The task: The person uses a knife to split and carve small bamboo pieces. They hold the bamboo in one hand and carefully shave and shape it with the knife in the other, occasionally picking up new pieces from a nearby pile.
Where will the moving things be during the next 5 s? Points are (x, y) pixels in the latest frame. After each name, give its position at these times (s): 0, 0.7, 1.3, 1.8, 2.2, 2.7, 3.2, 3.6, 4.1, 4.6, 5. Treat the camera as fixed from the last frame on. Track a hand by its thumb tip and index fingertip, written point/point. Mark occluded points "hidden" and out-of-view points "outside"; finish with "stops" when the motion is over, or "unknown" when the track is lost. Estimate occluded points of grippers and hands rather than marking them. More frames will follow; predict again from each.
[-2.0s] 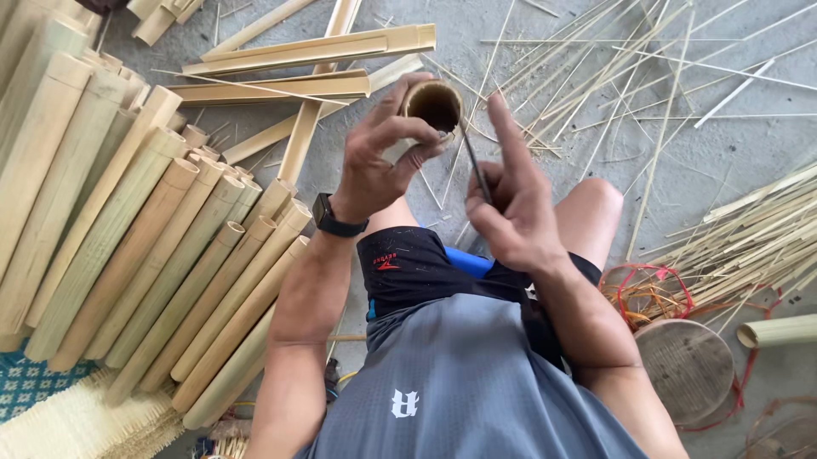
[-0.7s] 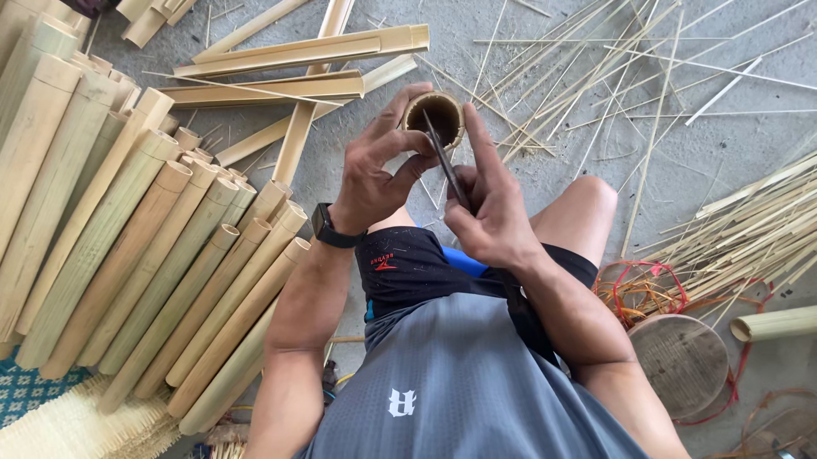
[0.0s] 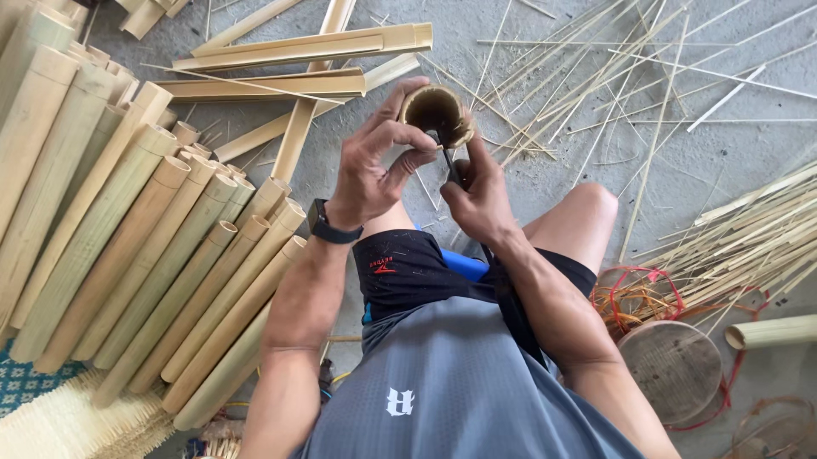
hollow bamboo tube: (435, 116) (435, 128) (430, 118) (436, 109) (437, 119) (444, 145) (433, 117) (440, 121) (435, 112) (428, 108) (434, 115)
long dark knife: (460, 185) (457, 196) (455, 185) (460, 179) (457, 191) (472, 225) (463, 190) (457, 193) (460, 185) (454, 184) (475, 191)
left hand: (439, 155)/(432, 142) (443, 165)/(436, 144) (436, 159)/(423, 147) (436, 153)/(431, 139) (441, 160)/(434, 139) (447, 173)/(435, 159) (438, 157)/(429, 138) (441, 160)/(436, 143) (442, 142)/(433, 128) (429, 147)/(421, 136) (439, 161)/(428, 144)
right hand: (447, 182)/(460, 99) (460, 211)/(483, 113) (454, 208)/(474, 102) (452, 188)/(466, 114) (456, 206)/(486, 110) (456, 218)/(483, 107) (459, 209)/(475, 117) (459, 204)/(486, 110) (453, 204)/(473, 100) (440, 173)/(443, 107) (465, 207)/(476, 114)

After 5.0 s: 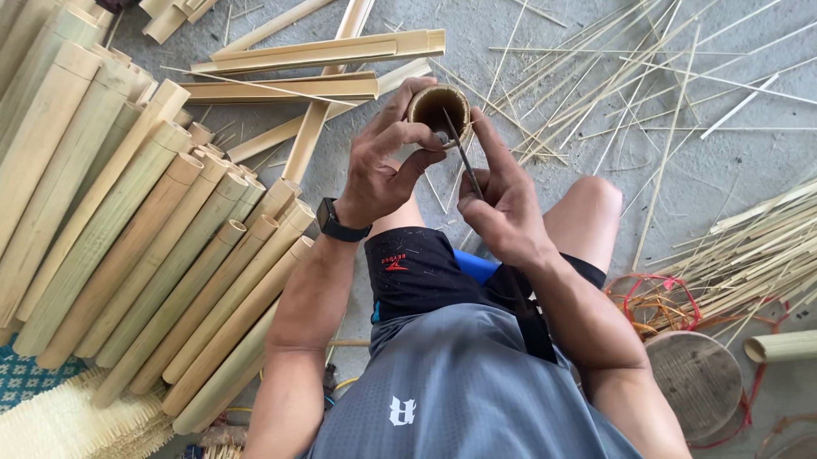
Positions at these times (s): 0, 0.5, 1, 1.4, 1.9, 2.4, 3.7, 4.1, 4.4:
hollow bamboo tube: (439, 115) (444, 120) (429, 122) (433, 97) (438, 115) (444, 115) (437, 121) (432, 117) (427, 99)
long dark knife: (479, 191) (464, 198) (457, 196) (461, 178) (467, 190) (461, 192) (455, 192) (459, 194) (454, 179)
left hand: (443, 160)/(432, 143) (447, 161)/(444, 140) (442, 159)/(433, 145) (436, 136)/(430, 123) (448, 157)/(435, 137) (447, 156)/(443, 133) (441, 160)/(436, 137) (451, 165)/(438, 146) (436, 142)/(428, 124)
right hand: (469, 207)/(481, 114) (464, 209)/(489, 112) (450, 208)/(470, 108) (449, 175)/(462, 99) (463, 208)/(487, 117) (463, 205)/(491, 110) (455, 205)/(484, 109) (451, 211)/(475, 114) (451, 182)/(475, 94)

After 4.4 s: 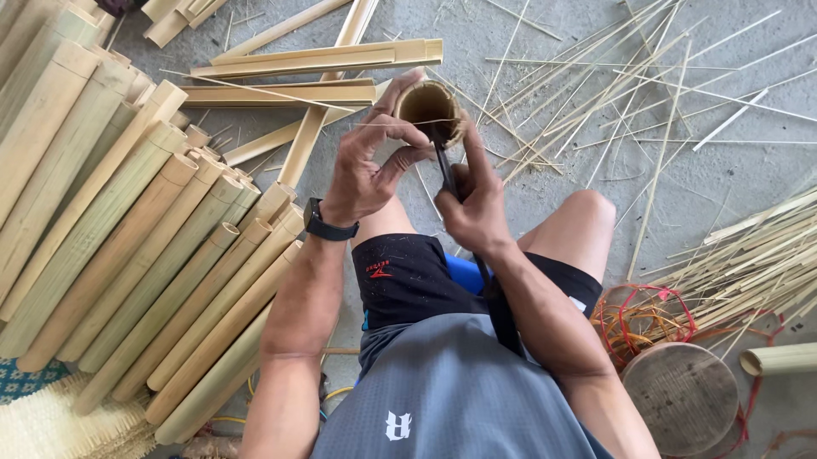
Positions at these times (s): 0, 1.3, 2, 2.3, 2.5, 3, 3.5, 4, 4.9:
hollow bamboo tube: (429, 113) (410, 109) (434, 127) (448, 122) (449, 131) (453, 139) (465, 145) (460, 143) (494, 116)
long dark knife: (453, 191) (450, 193) (466, 230) (481, 231) (479, 223) (476, 235) (481, 231) (490, 246) (534, 244)
left hand: (437, 155)/(429, 138) (420, 149)/(411, 138) (456, 156)/(421, 145) (465, 158)/(429, 148) (466, 165)/(431, 154) (473, 169)/(441, 159) (470, 181)/(440, 165) (481, 166)/(444, 149) (585, 132)/(567, 114)
right hand: (451, 194)/(475, 110) (438, 192)/(453, 112) (431, 172)/(430, 165) (447, 178)/(447, 147) (451, 189)/(477, 116) (427, 155)/(439, 118) (447, 168)/(456, 137) (462, 200)/(464, 183) (509, 238)/(503, 229)

